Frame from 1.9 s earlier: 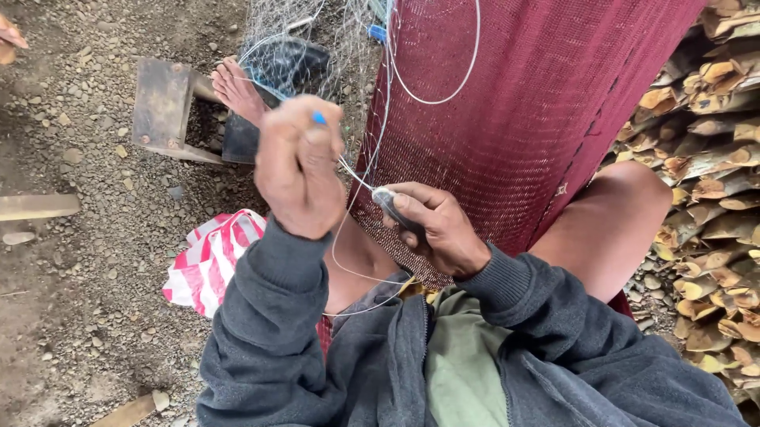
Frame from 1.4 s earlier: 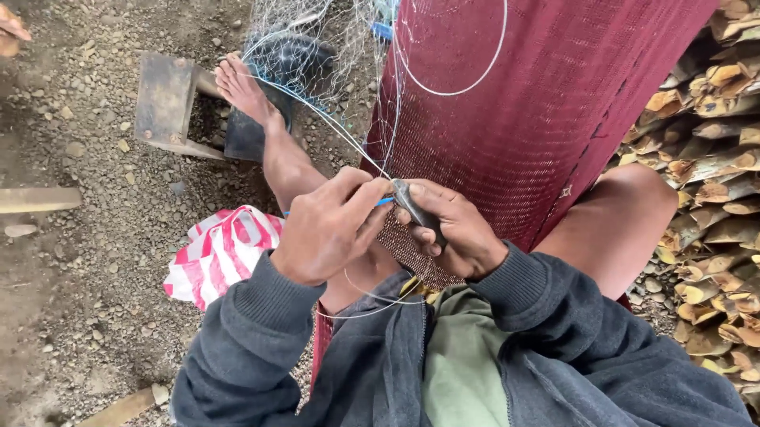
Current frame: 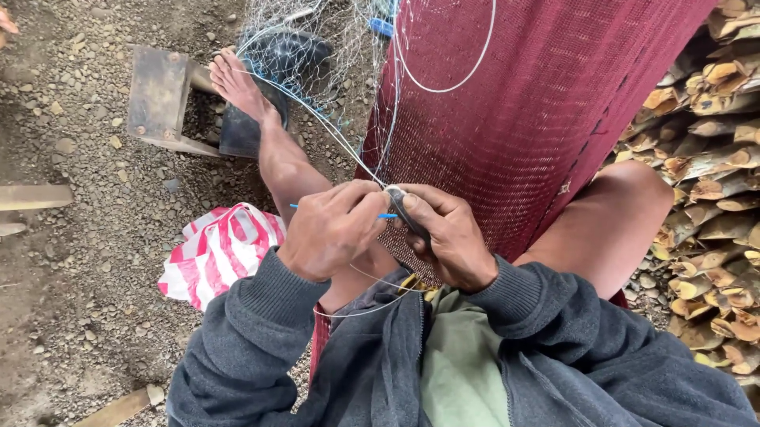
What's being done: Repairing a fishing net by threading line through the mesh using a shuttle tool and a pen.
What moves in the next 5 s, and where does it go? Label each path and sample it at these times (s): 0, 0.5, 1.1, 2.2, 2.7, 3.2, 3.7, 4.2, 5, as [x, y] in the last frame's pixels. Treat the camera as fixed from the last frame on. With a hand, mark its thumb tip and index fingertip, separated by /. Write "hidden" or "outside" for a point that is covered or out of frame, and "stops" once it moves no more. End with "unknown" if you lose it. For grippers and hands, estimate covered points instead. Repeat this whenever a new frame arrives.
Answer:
blue netting shuttle: [344, 211] [343, 211] [274, 159] [355, 257] [390, 256] [375, 249] [354, 244] [354, 260] [215, 95]
grey oblong net sinker: [408, 215] [411, 214] [408, 214] [410, 206] [397, 208] [395, 212] [395, 211] [390, 210] [389, 213]
left hand: [388, 210]/[382, 209] [386, 207]/[385, 198] [298, 125]/[309, 126] [365, 268]/[382, 246] [383, 267]/[381, 229] [362, 239]/[367, 224] [343, 246]/[346, 230] [340, 272]/[349, 256] [189, 77]/[223, 68]
right hand: [407, 199]/[393, 188] [409, 198]/[393, 188] [408, 201]/[393, 190] [408, 189]/[393, 174] [396, 190]/[382, 171] [395, 194]/[381, 175] [394, 197]/[380, 178] [386, 208]/[376, 188] [390, 202]/[376, 187]

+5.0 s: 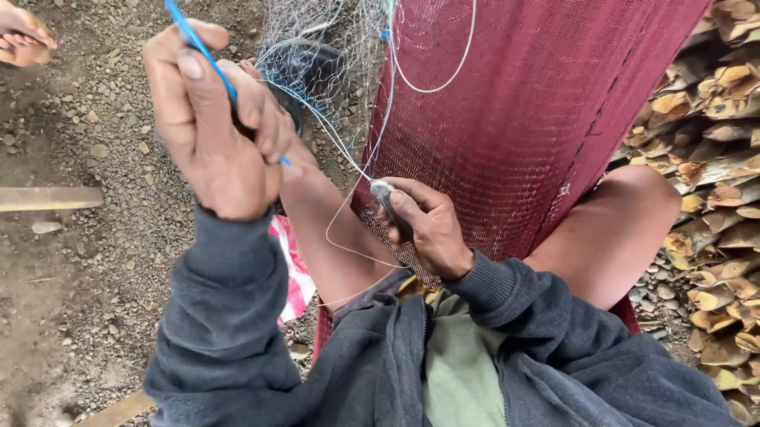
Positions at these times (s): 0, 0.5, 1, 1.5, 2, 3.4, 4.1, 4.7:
blue netting shuttle: [223, 81] [336, 214] [246, 161] [374, 241] [375, 243] [408, 297] [422, 312] [415, 283]
grey oblong net sinker: [392, 206] [405, 193] [411, 201] [403, 210] [384, 211] [405, 205] [410, 214] [405, 209]
left hand: [200, 63]/[232, 57] [350, 215]/[341, 221] [284, 145]/[290, 138] [409, 236]/[397, 211] [407, 240]/[397, 236] [412, 284]/[421, 272] [428, 298]/[432, 282] [421, 281]/[432, 269]
right hand: [393, 195]/[381, 181] [404, 187]/[391, 175] [411, 190]/[393, 184] [399, 199]/[387, 182] [381, 200]/[373, 181] [405, 182]/[388, 178] [406, 193]/[388, 191] [399, 197]/[397, 185]

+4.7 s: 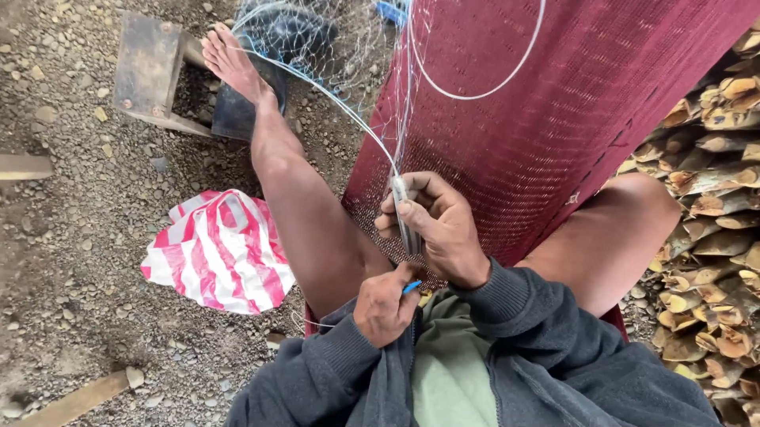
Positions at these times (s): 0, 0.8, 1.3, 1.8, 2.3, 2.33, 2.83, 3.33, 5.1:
blue netting shuttle: [408, 288] [413, 325] [446, 336] [330, 349] [226, 305] [263, 288] [306, 229] [237, 225] outside
grey oblong net sinker: [406, 215] [411, 220] [422, 233] [436, 226] [424, 219] [420, 219] [360, 231] [277, 219] outside
nylon fishing net with edge line: [334, 45] [335, 41] [344, 55] [345, 55] [338, 51] [337, 49] [312, 39] [301, 8] outside
left hand: [415, 286]/[426, 275] [421, 315]/[433, 299] [447, 326]/[452, 304] [355, 321]/[366, 281] [262, 269]/[278, 262] [300, 262]/[314, 253] [338, 221]/[344, 216] [242, 200]/[250, 189] outside
right hand: [401, 202]/[397, 188] [408, 190]/[399, 189] [417, 206]/[400, 205] [432, 219]/[406, 206] [427, 230]/[414, 197] [424, 233]/[409, 198] [360, 264]/[351, 208] [392, 84]/[376, 40] unknown

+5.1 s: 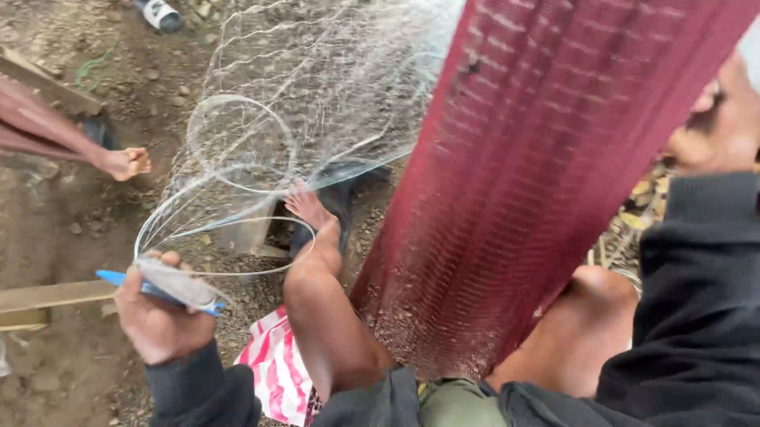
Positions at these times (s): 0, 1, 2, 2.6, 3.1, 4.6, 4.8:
blue netting shuttle: [158, 292] [251, 278] [296, 276] [305, 300] [304, 308] [431, 317] [426, 311]
grey oblong net sinker: [176, 282] [262, 263] [324, 263] [332, 289] [326, 297] [498, 331] [492, 325]
nylon fishing net with edge line: [327, 95] [380, 142] [378, 148] [380, 176] [381, 159] [474, 216] [474, 214]
left hand: [137, 270]/[156, 259] [236, 255]/[249, 253] [282, 267]/[289, 245] [296, 282]/[301, 279] [288, 289]/[295, 287] [440, 290]/[443, 286] [434, 282]/[437, 282]

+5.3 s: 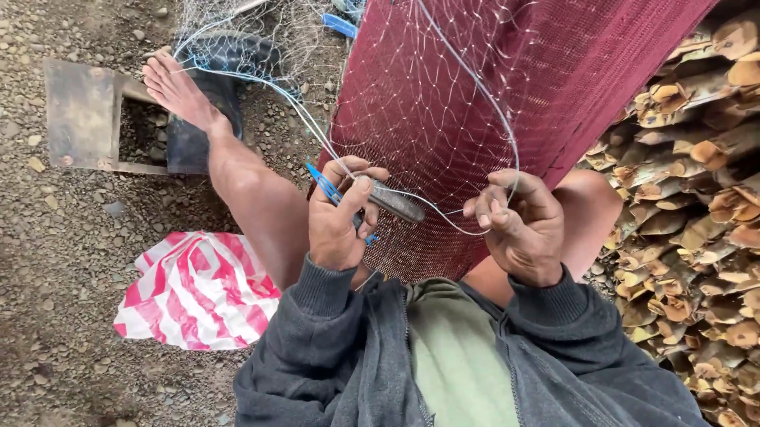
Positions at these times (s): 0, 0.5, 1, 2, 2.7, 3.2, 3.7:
blue netting shuttle: [341, 203] [341, 209] [348, 211] [345, 231] [359, 240] [389, 265] [389, 275]
grey oblong net sinker: [391, 202] [393, 209] [397, 210] [395, 229] [392, 237] [401, 238] [397, 248]
nylon fishing net with edge line: [370, 65] [369, 62] [374, 64] [347, 99] [338, 105] [339, 124] [335, 138]
left hand: [366, 179]/[361, 167] [364, 188]/[363, 170] [367, 187]/[366, 169] [364, 214]/[365, 191] [383, 229]/[381, 204] [425, 268]/[424, 245] [426, 274]/[421, 257]
right hand: [498, 209]/[495, 181] [512, 185]/[498, 172] [483, 201]/[471, 183] [447, 243]/[443, 221] [428, 253]/[420, 255] [432, 277]/[428, 287] [510, 306]/[504, 273]

